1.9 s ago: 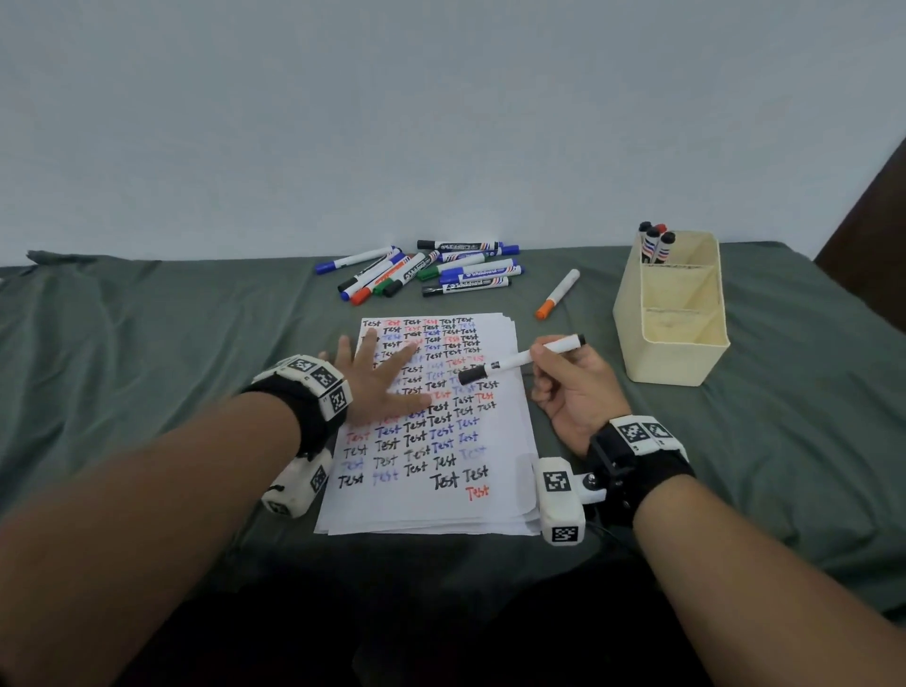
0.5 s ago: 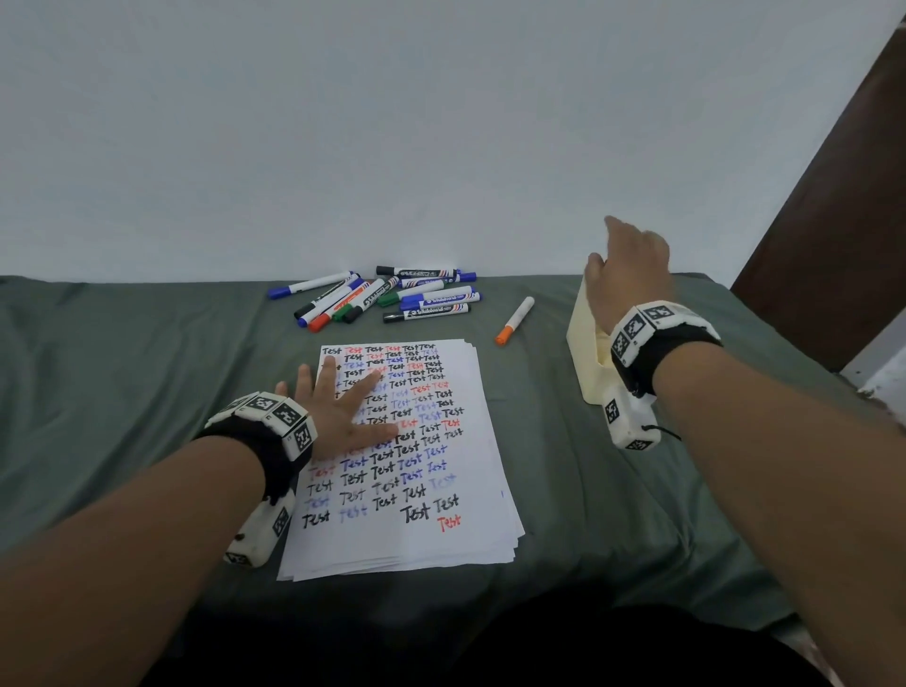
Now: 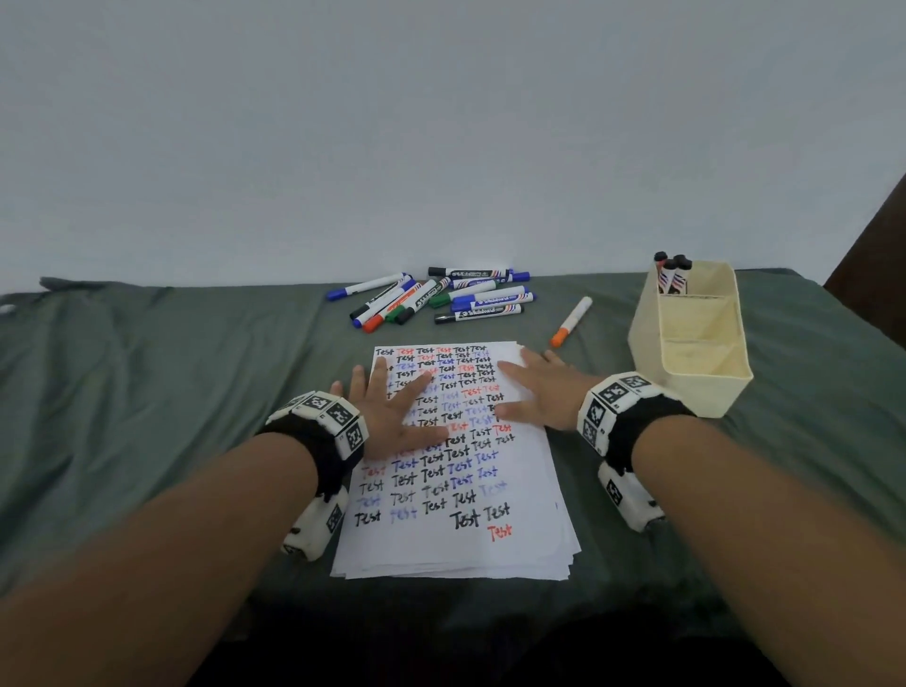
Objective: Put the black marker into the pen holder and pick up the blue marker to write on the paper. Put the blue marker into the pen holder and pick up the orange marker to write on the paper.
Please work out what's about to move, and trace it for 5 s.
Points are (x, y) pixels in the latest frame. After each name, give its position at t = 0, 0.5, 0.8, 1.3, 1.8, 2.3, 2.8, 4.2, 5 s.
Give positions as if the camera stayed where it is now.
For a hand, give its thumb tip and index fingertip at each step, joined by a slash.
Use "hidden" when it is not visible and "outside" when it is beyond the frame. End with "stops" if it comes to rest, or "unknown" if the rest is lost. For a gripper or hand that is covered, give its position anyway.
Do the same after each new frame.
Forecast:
white marker with black cap: (480, 313) (480, 313) (485, 315) (501, 342) (489, 356) (495, 356) (498, 349) (558, 400) (531, 352)
black marker cap: (444, 319) (444, 319) (453, 323) (476, 337) (400, 356) (327, 373) hidden (318, 386) (318, 386)
left hand: (449, 431)/(427, 373) (454, 344)/(445, 315) (454, 327)/(444, 322) (475, 340)/(471, 339) (478, 364)/(470, 350) (323, 378)/(328, 374) (379, 379)/(379, 350) (460, 474)/(446, 394) (460, 475)/(446, 392)
right hand: (495, 407)/(501, 359) (495, 416)/(498, 364) (491, 400)/(500, 363) (522, 348)/(521, 342) (507, 364)/(505, 361) (509, 361)/(510, 358) (512, 357)/(507, 350) (520, 417)/(540, 409) (504, 357)/(516, 353)

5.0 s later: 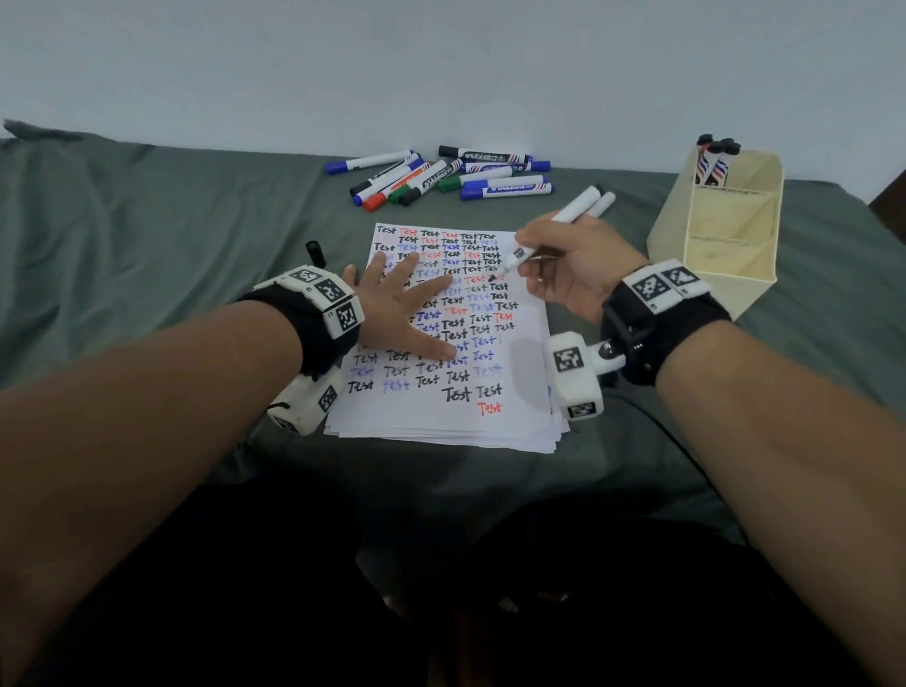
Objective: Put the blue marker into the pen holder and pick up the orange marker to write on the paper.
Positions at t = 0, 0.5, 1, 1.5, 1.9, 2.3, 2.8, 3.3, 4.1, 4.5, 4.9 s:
white marker with black cap: (546, 234) (567, 277) (556, 286) (562, 288) (566, 285) (561, 288) (569, 285) (574, 283) (568, 274) (540, 271) (533, 272)
black marker cap: (314, 254) (314, 254) (314, 254) (314, 254) (314, 254) (314, 254) (314, 254) (314, 254) (329, 249) (336, 246) (455, 256)
left hand: (458, 355)/(449, 277) (456, 352)/(437, 271) (456, 354)/(437, 273) (455, 352)/(436, 272) (456, 353)/(437, 272) (456, 353)/(436, 273) (456, 353)/(436, 272) (456, 353)/(436, 272) (393, 275)/(384, 242) (325, 252)/(337, 251) (443, 261)/(451, 257)
right hand: (517, 238)/(530, 233) (523, 290)/(546, 287) (513, 303)/(536, 296) (522, 309)/(544, 295) (523, 307)/(548, 294) (519, 306)/(545, 295) (529, 305)/(553, 296) (536, 304)/(559, 293) (533, 273)/(545, 273) (534, 270)/(532, 262) (527, 274)/(527, 263)

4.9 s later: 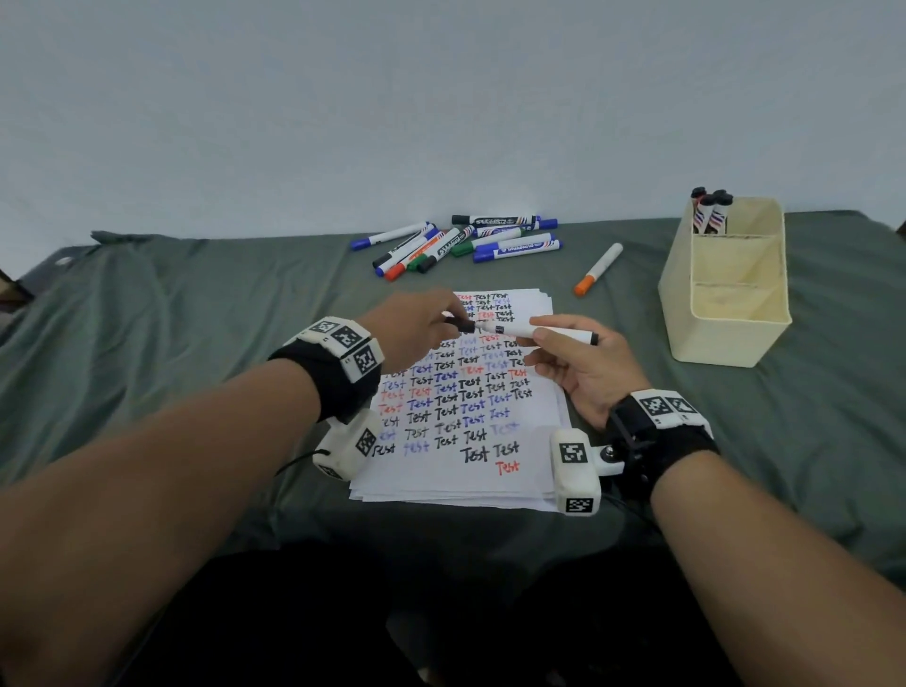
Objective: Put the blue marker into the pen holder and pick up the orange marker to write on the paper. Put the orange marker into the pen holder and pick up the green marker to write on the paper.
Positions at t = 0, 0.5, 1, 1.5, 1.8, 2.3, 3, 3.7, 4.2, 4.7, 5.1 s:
white marker with black cap: (538, 333) (540, 334) (543, 327) (727, 141) (783, 143) (736, 211) stops
black marker cap: (462, 324) (480, 327) (490, 328) (667, 193) (749, 202) hidden hidden hidden hidden hidden hidden
stack of paper with "Test" writing: (462, 392) (462, 392) (462, 392) (462, 392) (462, 392) (462, 392) (462, 392) (466, 400) (470, 400) (468, 396) (475, 375)
left hand: (455, 325)/(463, 321) (467, 322)/(476, 327) (469, 380)/(455, 321) (477, 385)/(464, 315) (484, 483)/(514, 375) (483, 494)/(504, 386) (465, 411)/(423, 342) (378, 407)/(396, 393) (386, 417)/(392, 405) (388, 416)/(390, 400) (394, 399)/(386, 395)
right hand: (535, 334)/(533, 323) (530, 336)/(530, 325) (545, 328)/(556, 319) (732, 131)/(797, 49) (797, 126)/(822, 50) (616, 276)/(614, 239) (557, 402)/(570, 365) (540, 425)/(552, 402) (538, 428)/(552, 424) (535, 420)/(550, 381) (546, 417)/(538, 387)

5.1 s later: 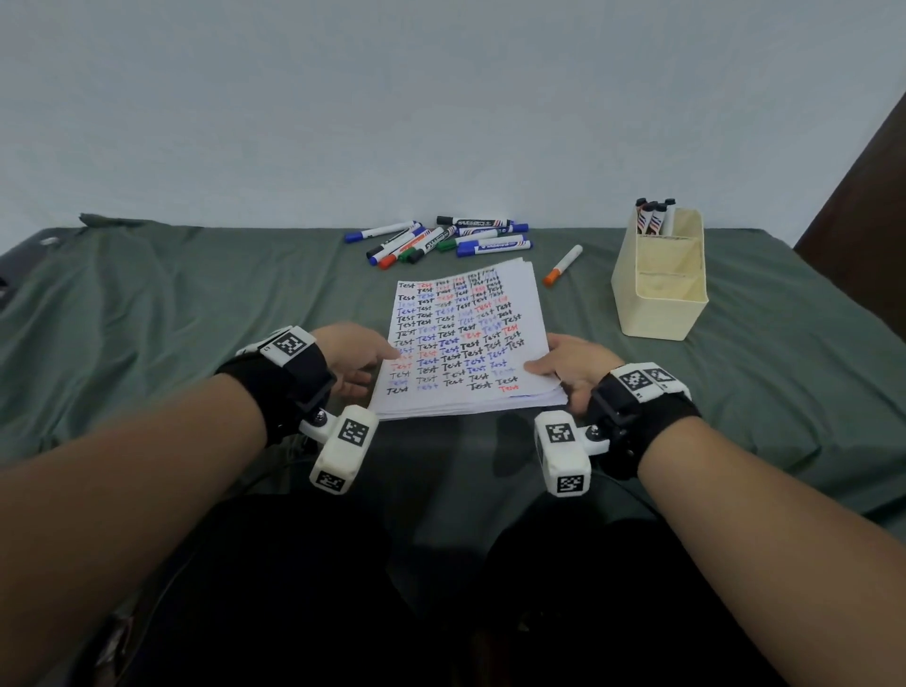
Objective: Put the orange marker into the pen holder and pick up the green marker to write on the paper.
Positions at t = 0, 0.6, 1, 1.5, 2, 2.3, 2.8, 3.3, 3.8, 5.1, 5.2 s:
stack of paper with "Test" writing: (466, 340) (470, 331) (475, 321) stops
white marker with blue cap: (494, 248) (494, 248) (494, 248) (494, 248) (494, 248) (494, 248) (494, 254) (525, 278) (520, 285) (541, 270) (540, 268)
left hand: (397, 358)/(387, 359) (404, 335)/(395, 318) (413, 321)/(402, 296) (419, 315)/(406, 306) (425, 260)/(418, 244) (464, 246)/(455, 253) (463, 253)/(464, 253) (496, 267)/(503, 268) (462, 283)/(458, 262) (480, 361)/(470, 309) (479, 364)/(471, 310)
right hand: (524, 374)/(517, 352) (524, 350)/(523, 329) (523, 332)/(539, 333) (528, 322)/(556, 328) (533, 301)/(549, 275) (531, 320)/(553, 293) (528, 315)/(551, 297) (541, 286)/(537, 260) (536, 291)/(535, 288) (535, 304)/(528, 261) (533, 307)/(526, 254)

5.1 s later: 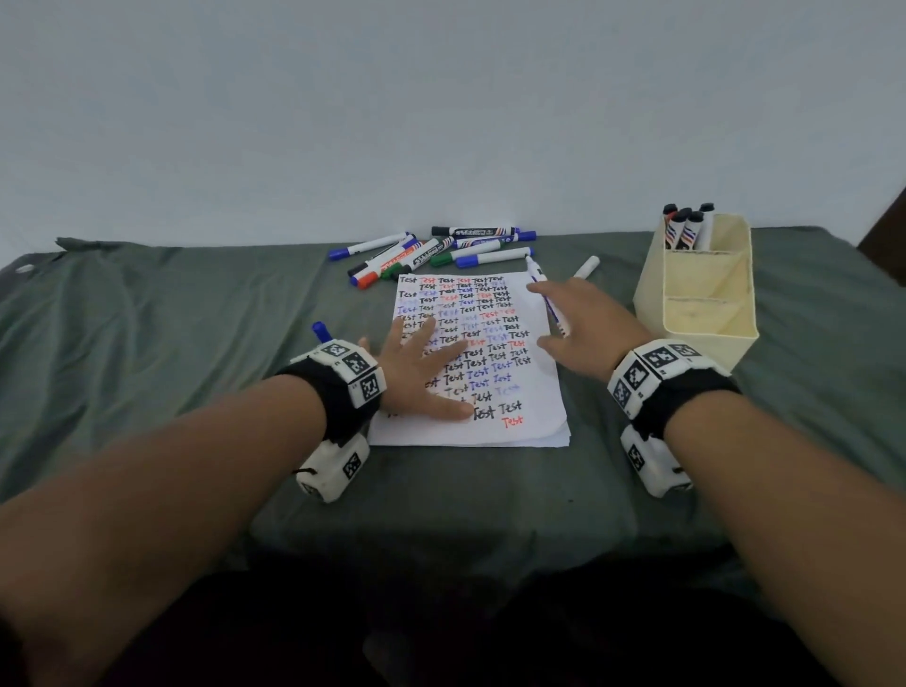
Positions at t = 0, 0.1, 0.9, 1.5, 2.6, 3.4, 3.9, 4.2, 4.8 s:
white marker with blue cap: (546, 293) (545, 291) (576, 331) (567, 284) (565, 323) (567, 323) (567, 324) (570, 323) (579, 321)
right hand: (539, 337)/(530, 285) (536, 341)/(527, 277) (537, 344)/(551, 340) (533, 291)/(545, 289) (523, 342)/(543, 332) (527, 339)/(546, 330) (527, 342)/(547, 332) (530, 342)/(551, 332) (539, 334)/(561, 328)

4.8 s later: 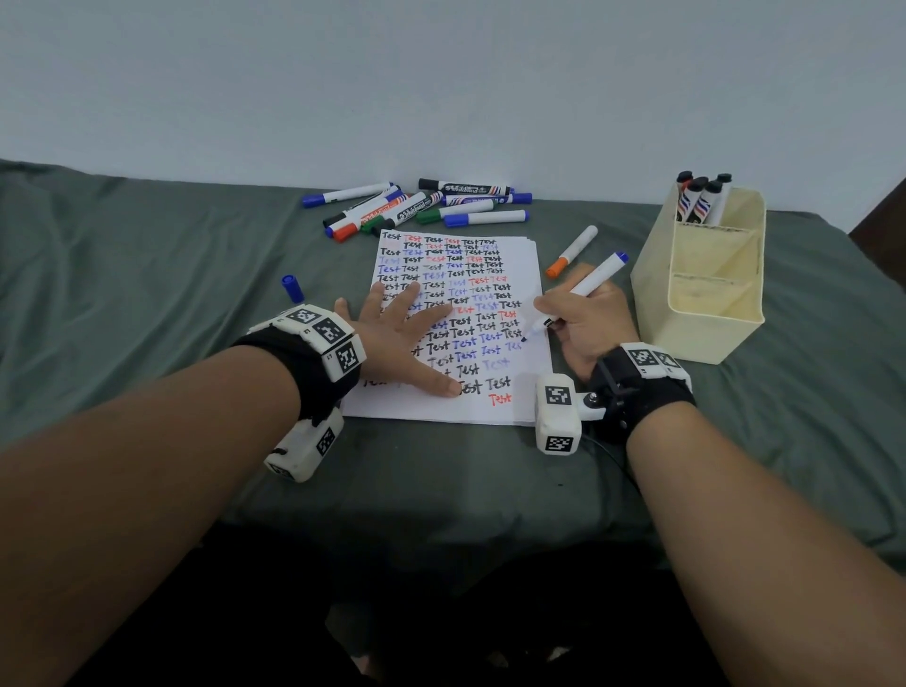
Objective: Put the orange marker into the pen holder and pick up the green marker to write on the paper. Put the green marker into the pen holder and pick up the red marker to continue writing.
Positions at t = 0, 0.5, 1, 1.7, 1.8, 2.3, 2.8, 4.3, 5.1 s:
white marker with blue cap: (578, 293) (576, 292) (582, 289) (550, 283) (548, 281) (542, 284) (543, 284) (759, 163) (721, 203)
blue marker cap: (293, 289) (293, 289) (293, 289) (298, 287) (303, 278) (463, 265) (490, 271) hidden hidden
left hand: (461, 392)/(450, 309) (460, 390)/(449, 309) (457, 392)/(448, 310) (291, 298)/(305, 288) (304, 285)/(310, 283) (457, 266)/(460, 269) (473, 268)/(478, 275) (450, 338)/(428, 281) (451, 339)/(428, 284)
right hand: (533, 305)/(559, 299) (532, 303)/(556, 296) (537, 296)/(559, 291) (542, 280)/(534, 271) (539, 283)/(535, 272) (533, 287)/(529, 274) (531, 286)/(529, 274) (766, 165)/(767, 114) (477, 320)/(492, 267)

